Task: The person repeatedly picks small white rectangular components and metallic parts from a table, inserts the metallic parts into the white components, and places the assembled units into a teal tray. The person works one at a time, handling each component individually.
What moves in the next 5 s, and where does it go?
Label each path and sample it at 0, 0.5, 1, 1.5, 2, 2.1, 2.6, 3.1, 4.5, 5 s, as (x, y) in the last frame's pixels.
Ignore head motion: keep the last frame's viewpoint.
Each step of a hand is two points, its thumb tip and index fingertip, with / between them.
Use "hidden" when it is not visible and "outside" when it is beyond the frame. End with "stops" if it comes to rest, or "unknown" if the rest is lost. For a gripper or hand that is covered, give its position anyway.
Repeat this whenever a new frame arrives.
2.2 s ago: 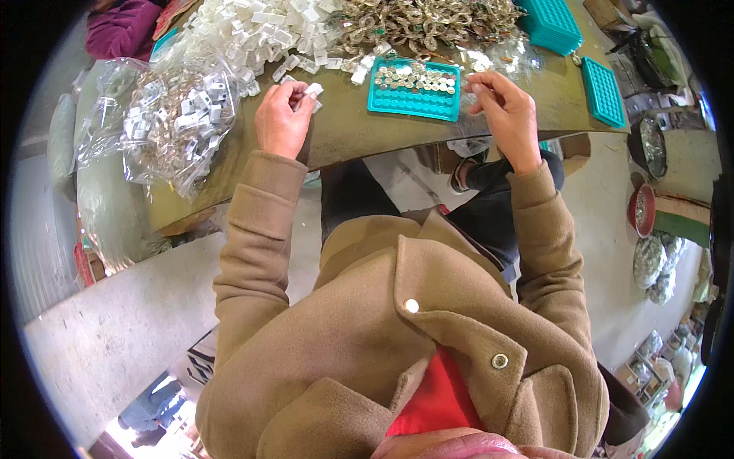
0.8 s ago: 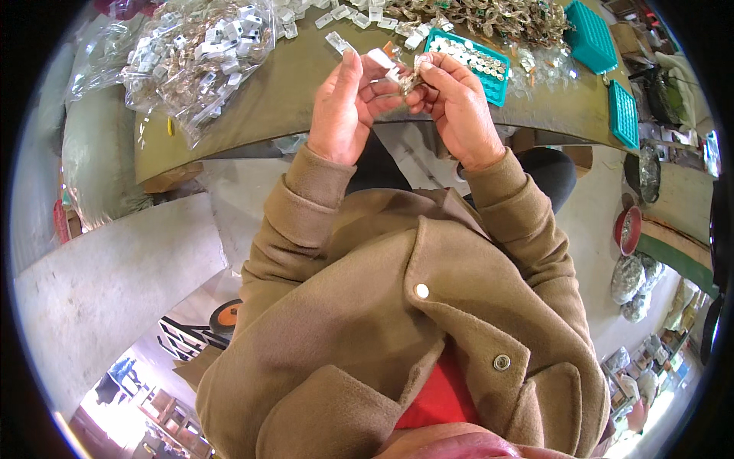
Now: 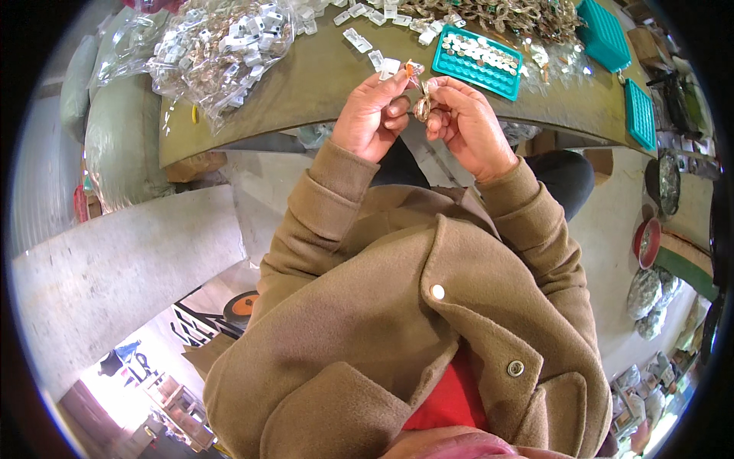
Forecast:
small white hinged plastic battery case: (390, 68) (402, 76) (423, 86) (426, 81) (413, 75) (420, 71) (447, 69) (449, 68) (426, 75) (432, 77)
coiled copper LED string with green circuit board: (421, 103) (426, 108) (442, 116) (447, 101) (461, 113) (462, 121) (465, 120) (463, 122) (475, 100) (460, 118)
left hand: (396, 72)/(410, 67) (410, 78)/(421, 83) (430, 89)/(434, 94) (443, 91)/(442, 85) (413, 58)/(432, 67) (417, 57)/(436, 65) (441, 83)/(445, 63) (440, 82)/(442, 60) (425, 80)/(432, 77) (421, 79)/(435, 73)
right hand: (436, 85)/(426, 91) (445, 91)/(435, 84) (467, 82)/(462, 69) (458, 85)/(459, 83) (465, 82)/(465, 82) (459, 89)/(460, 90) (462, 85)/(457, 86) (460, 86)/(459, 88) (454, 95)/(456, 82) (463, 91)/(470, 86)

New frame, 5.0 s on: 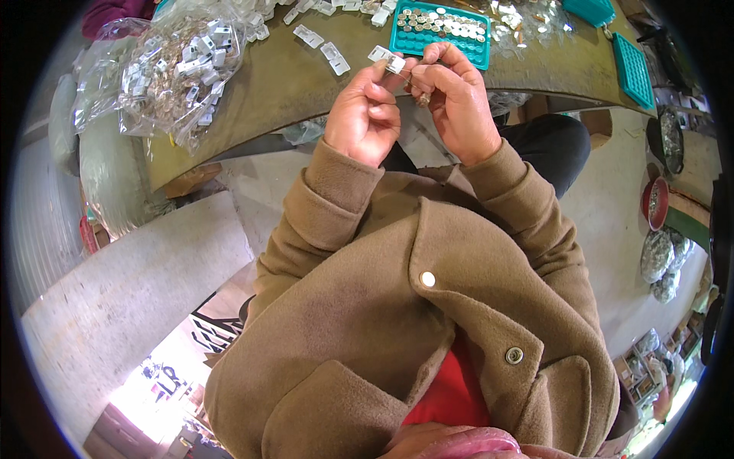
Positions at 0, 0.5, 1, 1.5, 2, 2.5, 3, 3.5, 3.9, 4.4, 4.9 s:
small white hinged plastic battery case: (388, 60) (413, 49) (435, 59) (443, 40) (448, 41) (447, 46) (435, 44) (435, 43) (438, 48) (433, 52) (445, 78)
coiled copper LED string with green circuit board: (423, 99) (441, 86) (461, 94) (465, 84) (464, 86) (459, 94) (458, 86) (456, 83) (451, 87) (448, 101) (453, 124)
left hand: (375, 64)/(390, 55) (400, 60)/(414, 56) (434, 68)/(440, 66) (435, 50)/(444, 50) (445, 56)/(447, 49) (441, 60)/(446, 58) (427, 50)/(437, 56) (431, 58)/(439, 55) (436, 67)/(438, 57) (423, 70)/(432, 60) (422, 80)/(441, 80)
right hand: (421, 69)/(428, 62) (470, 66)/(470, 61) (481, 43)/(484, 38) (477, 43)/(474, 37) (455, 53)/(463, 43) (459, 68)/(457, 63) (468, 35)/(464, 30) (455, 49)/(454, 39) (451, 63)/(447, 58) (438, 52)/(434, 41) (448, 64)/(427, 69)

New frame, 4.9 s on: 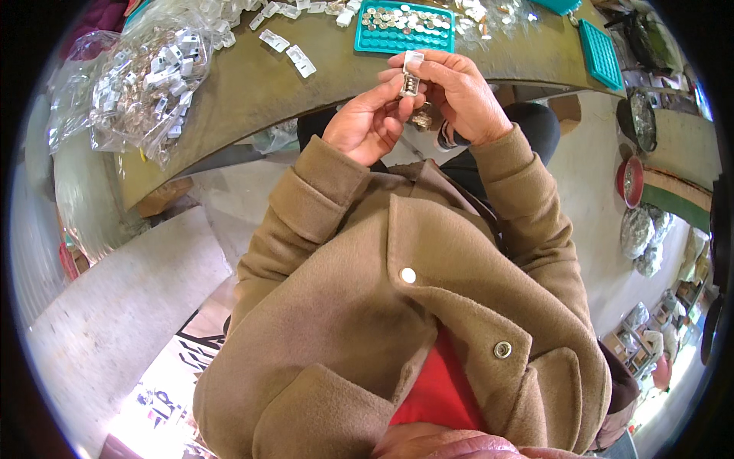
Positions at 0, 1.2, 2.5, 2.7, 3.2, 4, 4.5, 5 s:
small white hinged plastic battery case: (411, 73) (445, 99) (437, 86) (437, 91) (444, 91) (421, 87) (392, 68) (315, 80)
coiled copper LED string with green circuit board: (421, 118) (462, 121) (434, 122) (430, 126) (437, 130) (409, 125) (392, 109) (329, 106)
left hand: (388, 77)/(407, 76) (433, 91)/(448, 100) (420, 78)/(443, 89) (423, 80)/(442, 91) (426, 76)/(450, 88) (414, 74)/(420, 86) (384, 59)/(398, 62) (315, 53)/(332, 50)
right hand: (413, 59)/(392, 66) (469, 89)/(473, 57) (496, 69)/(496, 65) (518, 70)/(513, 66) (457, 84)/(456, 84) (439, 86)/(437, 81) (423, 52)/(416, 44) outside

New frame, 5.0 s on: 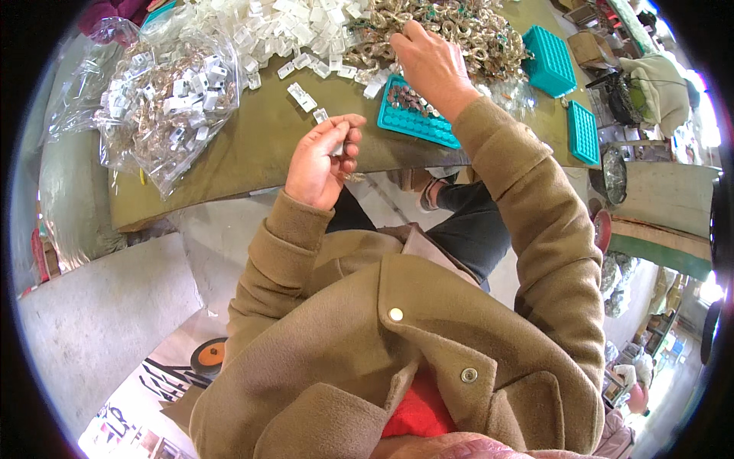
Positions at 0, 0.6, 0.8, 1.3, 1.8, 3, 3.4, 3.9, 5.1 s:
coiled copper LED string with green circuit board: (347, 176) (340, 172) (319, 157) (340, 167) (348, 207) (354, 195) (359, 210) hidden hidden
small white hinged plastic battery case: (321, 116) (321, 116) (321, 116) (321, 116) (321, 116) (321, 116) (321, 116) hidden (382, 130)
coiled copper LED string with green circuit board: hidden hidden (333, 94) (346, 121) (354, 175) (385, 160) (390, 180) (398, 175) (393, 193)
left hand: (342, 122)/(357, 121) (327, 119)/(340, 115) (299, 115)/(305, 102) (343, 116)/(344, 117) (354, 144)/(354, 145) (377, 138)/(378, 137) (378, 158)/(382, 164) (340, 126)/(349, 116) (373, 150)/(375, 128)
right hand: (405, 51)/(403, 47) (367, 71)/(348, 58) (344, 100)/(329, 88) (351, 102)/(345, 94) (381, 137)/(372, 119) (402, 137)/(402, 133) (397, 163)/(400, 160) (396, 152)/(399, 150) (403, 146)/(397, 151)

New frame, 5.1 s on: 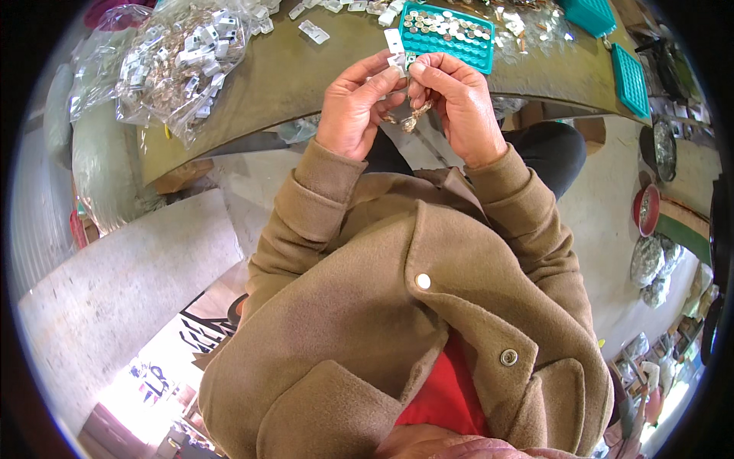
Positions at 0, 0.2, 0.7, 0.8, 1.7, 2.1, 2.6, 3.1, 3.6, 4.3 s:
small white hinged plastic battery case: hidden hidden hidden hidden (372, 95) (404, 83) (421, 80) (422, 79) (426, 79) hidden
coiled copper LED string with green circuit board: hidden hidden hidden hidden (394, 127) (415, 111) (430, 106) (433, 106) (434, 105) (425, 106)
small white hinged plastic battery case: (396, 52) (395, 50) (401, 53) (394, 53) (391, 47) (416, 42) (446, 40) (445, 40) (448, 40) (450, 42)
coiled copper LED string with green circuit board: (413, 116) (410, 115) (416, 118) (417, 117) (408, 118) (447, 84) (461, 85) (464, 85) (465, 85) (459, 88)
left hand: (389, 72)/(392, 53) (392, 68)/(390, 46) (400, 64)/(400, 59) (394, 65)/(397, 61) (376, 52)/(391, 51) (416, 57)/(425, 54) (436, 49)/(447, 50) (437, 50)/(447, 52) (440, 51)/(449, 51) (446, 62)/(451, 53)
right hand: (420, 65)/(414, 71) (411, 70)/(407, 75) (407, 76)/(406, 74) (408, 78)/(408, 71) (425, 79)/(430, 68) (501, 38)/(498, 35) (484, 39)/(486, 35) (481, 42)/(481, 34) (486, 36)/(488, 34) (461, 59)/(462, 52)

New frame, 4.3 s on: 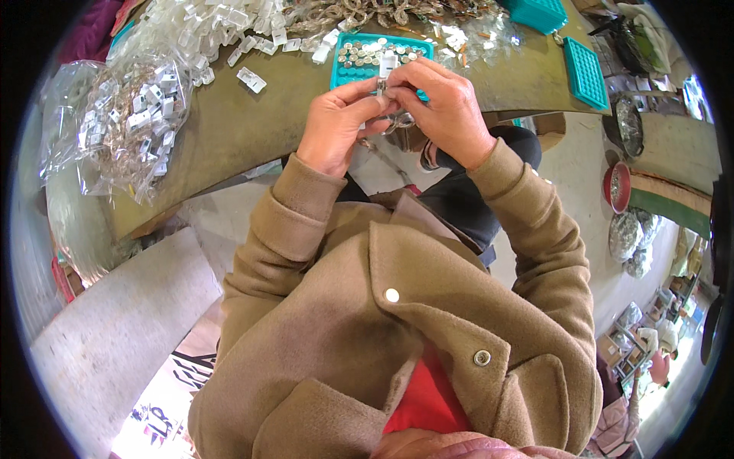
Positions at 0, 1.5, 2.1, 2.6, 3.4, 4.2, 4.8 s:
small white hinged plastic battery case: hidden hidden hidden (364, 153) (367, 163) (383, 169) (371, 170)
coiled copper LED string with green circuit board: (366, 143) hidden hidden (381, 180) (386, 197) (390, 193) (384, 198)
small white hinged plastic battery case: (385, 72) (391, 80) (388, 92) (395, 108) (398, 130) (408, 138) (398, 130)
coiled copper LED string with green circuit board: (399, 119) (406, 125) (394, 145) (384, 162) hidden (412, 176) (400, 165)
left hand: (382, 95)/(388, 83) (388, 99)/(396, 94) (377, 114)/(385, 98) (370, 113)/(389, 111) (374, 119)/(386, 133) (396, 128)/(417, 138) (384, 122)/(404, 129)
right hand: (396, 91)/(397, 83) (406, 96)/(401, 90) (386, 102)/(383, 83) (399, 94)/(376, 105) (403, 141)/(393, 115) (472, 111)/(472, 106) (414, 127)/(414, 121)

